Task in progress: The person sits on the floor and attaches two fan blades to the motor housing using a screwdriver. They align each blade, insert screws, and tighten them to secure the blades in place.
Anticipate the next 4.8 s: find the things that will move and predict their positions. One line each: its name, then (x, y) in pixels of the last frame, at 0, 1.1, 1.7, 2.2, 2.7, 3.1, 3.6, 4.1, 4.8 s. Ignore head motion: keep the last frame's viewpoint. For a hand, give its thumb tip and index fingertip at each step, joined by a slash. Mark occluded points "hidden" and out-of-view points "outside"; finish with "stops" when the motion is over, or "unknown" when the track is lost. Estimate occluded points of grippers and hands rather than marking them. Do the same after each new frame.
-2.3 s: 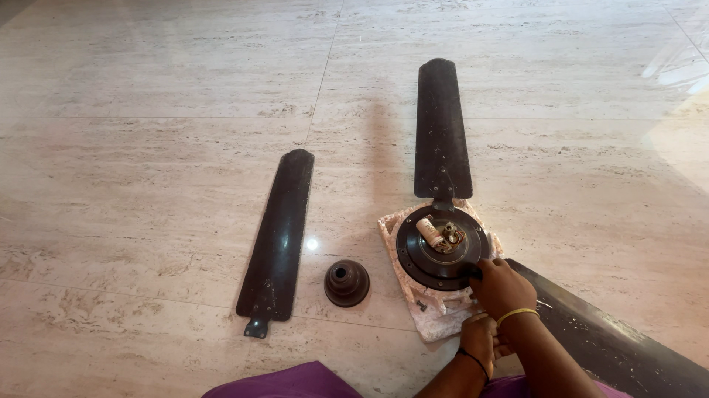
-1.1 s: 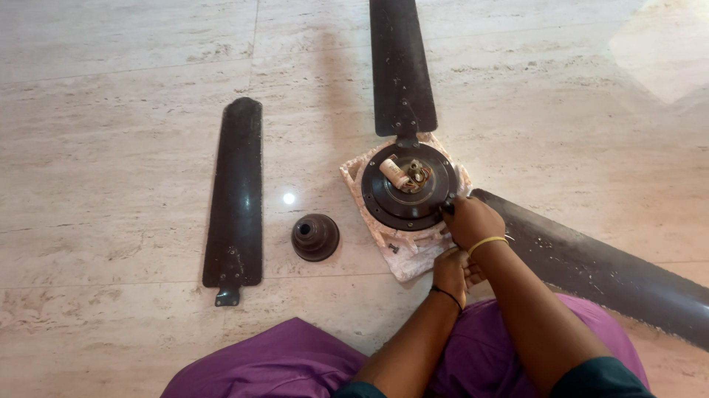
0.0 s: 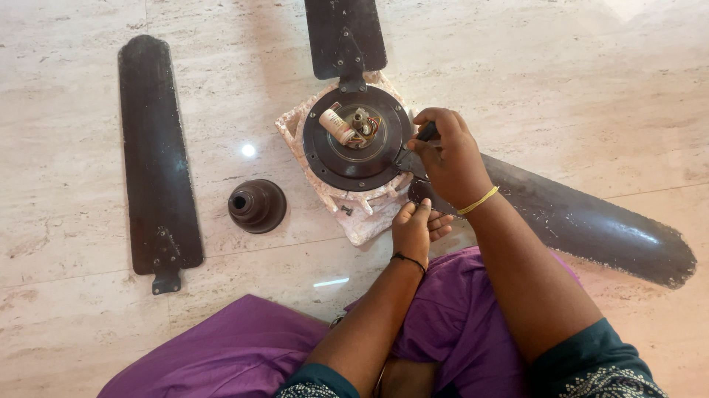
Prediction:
black-handled screwdriver: (421, 137) (400, 146) (400, 151) (416, 141) (405, 147) (405, 151) (425, 140) (422, 144) (413, 147)
right hand: (412, 143)/(418, 122) (408, 147)/(399, 110) (406, 161)/(386, 138) (396, 143)/(412, 104) (417, 150)/(400, 134) (412, 155)/(408, 139) (415, 141)/(432, 130) (397, 147)/(431, 138) (418, 152)/(414, 143)

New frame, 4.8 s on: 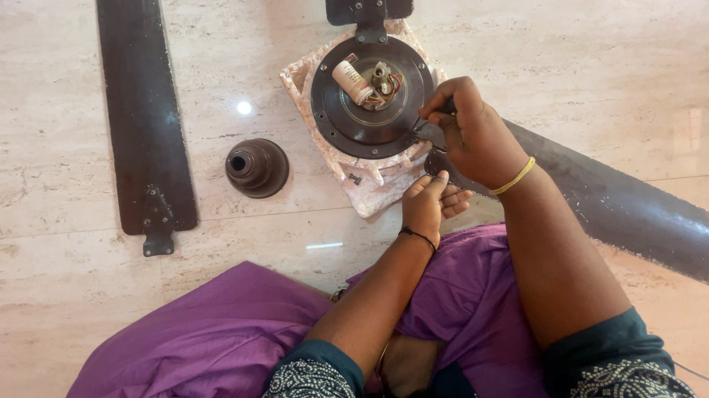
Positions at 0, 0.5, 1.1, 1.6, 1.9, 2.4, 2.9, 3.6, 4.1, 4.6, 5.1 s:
black-handled screwdriver: (439, 109) (444, 103) (469, 92) (464, 94) (461, 93) (452, 98) (453, 88) (451, 93) (456, 93) (455, 93) (451, 95)
right hand: (444, 115)/(442, 104) (432, 102)/(448, 93) (445, 87)/(494, 91) (437, 92)/(484, 89) (432, 89)/(480, 86) (450, 95)/(446, 87) (438, 88)/(454, 79) (448, 78)/(456, 46) (465, 96)/(458, 64) (465, 96)/(455, 69) (456, 96)/(448, 74)

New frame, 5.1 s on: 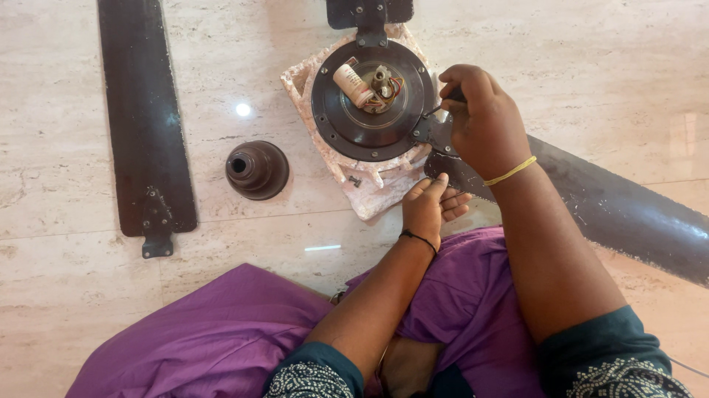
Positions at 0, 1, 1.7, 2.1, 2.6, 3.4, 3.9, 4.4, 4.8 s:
black-handled screwdriver: (450, 99) (452, 96) (458, 94) (461, 91) (465, 91) (378, 28) (372, 27) (366, 22) (369, 21)
left hand: (443, 175)/(447, 184) (445, 175)/(450, 183) (442, 172)/(470, 190) (417, 173)/(457, 195) (388, 206)/(379, 215) (395, 184)/(359, 145) stops
right hand: (455, 100)/(447, 78) (445, 95)/(460, 80) (452, 90)/(471, 77) (441, 80)/(481, 70) (473, 76)/(493, 65) (396, 33)/(388, 21) (382, 23)/(375, 18) outside outside

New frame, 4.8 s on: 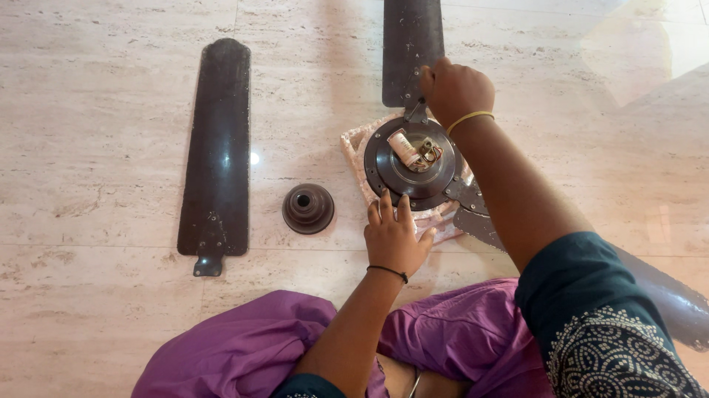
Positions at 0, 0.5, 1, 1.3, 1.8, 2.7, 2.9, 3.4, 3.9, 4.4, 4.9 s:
black-handled screwdriver: (419, 105) (420, 104) (418, 103) (420, 102) (428, 103) (422, 105) (423, 105) (422, 102) (427, 106) (434, 103) (436, 98)
right hand: (426, 67)/(441, 82) (428, 80)/(445, 92) (427, 78)/(429, 74) (426, 75)/(443, 93) (434, 91)/(438, 92) (424, 89)/(436, 96) (422, 90)/(438, 96) (413, 82)/(434, 84) (438, 82)/(451, 98) (432, 93)/(452, 99) (432, 102)/(439, 96)

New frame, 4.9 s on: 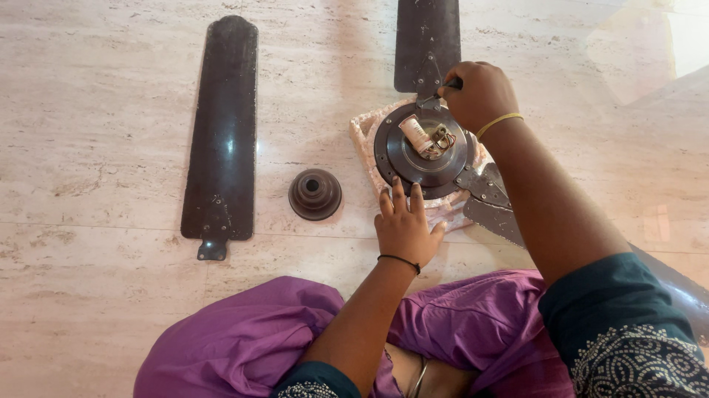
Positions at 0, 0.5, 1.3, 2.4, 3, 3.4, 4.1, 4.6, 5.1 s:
black-handled screwdriver: (446, 87) (448, 89) hidden (485, 224) (438, 227) (434, 229) (424, 233) (397, 238) (446, 246)
left hand: (442, 226)/(414, 184) (443, 232)/(416, 190) (441, 229)/(416, 186) (420, 268)/(396, 242) (375, 302)/(350, 279) (374, 300)/(351, 277) (353, 283)/(327, 251) (362, 287)/(337, 264) (368, 292)/(344, 269)
right hand: (442, 91)/(450, 85) (440, 89)/(452, 90) (435, 80)/(440, 85) (496, 196)/(479, 205) (431, 237)/(438, 227) (425, 239)/(434, 227) (427, 244)/(426, 229) (390, 249)/(405, 236) (400, 246)/(428, 239)

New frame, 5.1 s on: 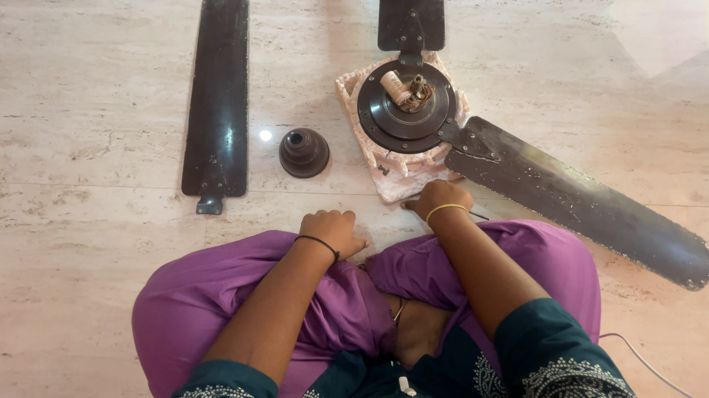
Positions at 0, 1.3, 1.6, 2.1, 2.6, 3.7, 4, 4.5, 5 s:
black-handled screwdriver: (449, 205) (413, 191) (427, 212) (416, 223) (441, 255) (406, 244) (405, 240) stops
brown cone-shaped fan canopy: (304, 153) (304, 153) (304, 153) (304, 153) (304, 153) (358, 245) (373, 243) (353, 231) (361, 235)
left hand: (367, 244)/(347, 225) (366, 251)/(344, 228) (259, 188)/(233, 170) (267, 188)/(228, 183) (304, 152)/(298, 146) (355, 223)/(358, 220) (371, 238)/(367, 226) (382, 245)/(385, 228) (377, 229)/(374, 213)
right hand: (402, 206)/(432, 200) (390, 207)/(425, 201) (412, 231)/(434, 221) (400, 237)/(417, 218) (417, 267)/(418, 232) (391, 259)/(394, 232) stops

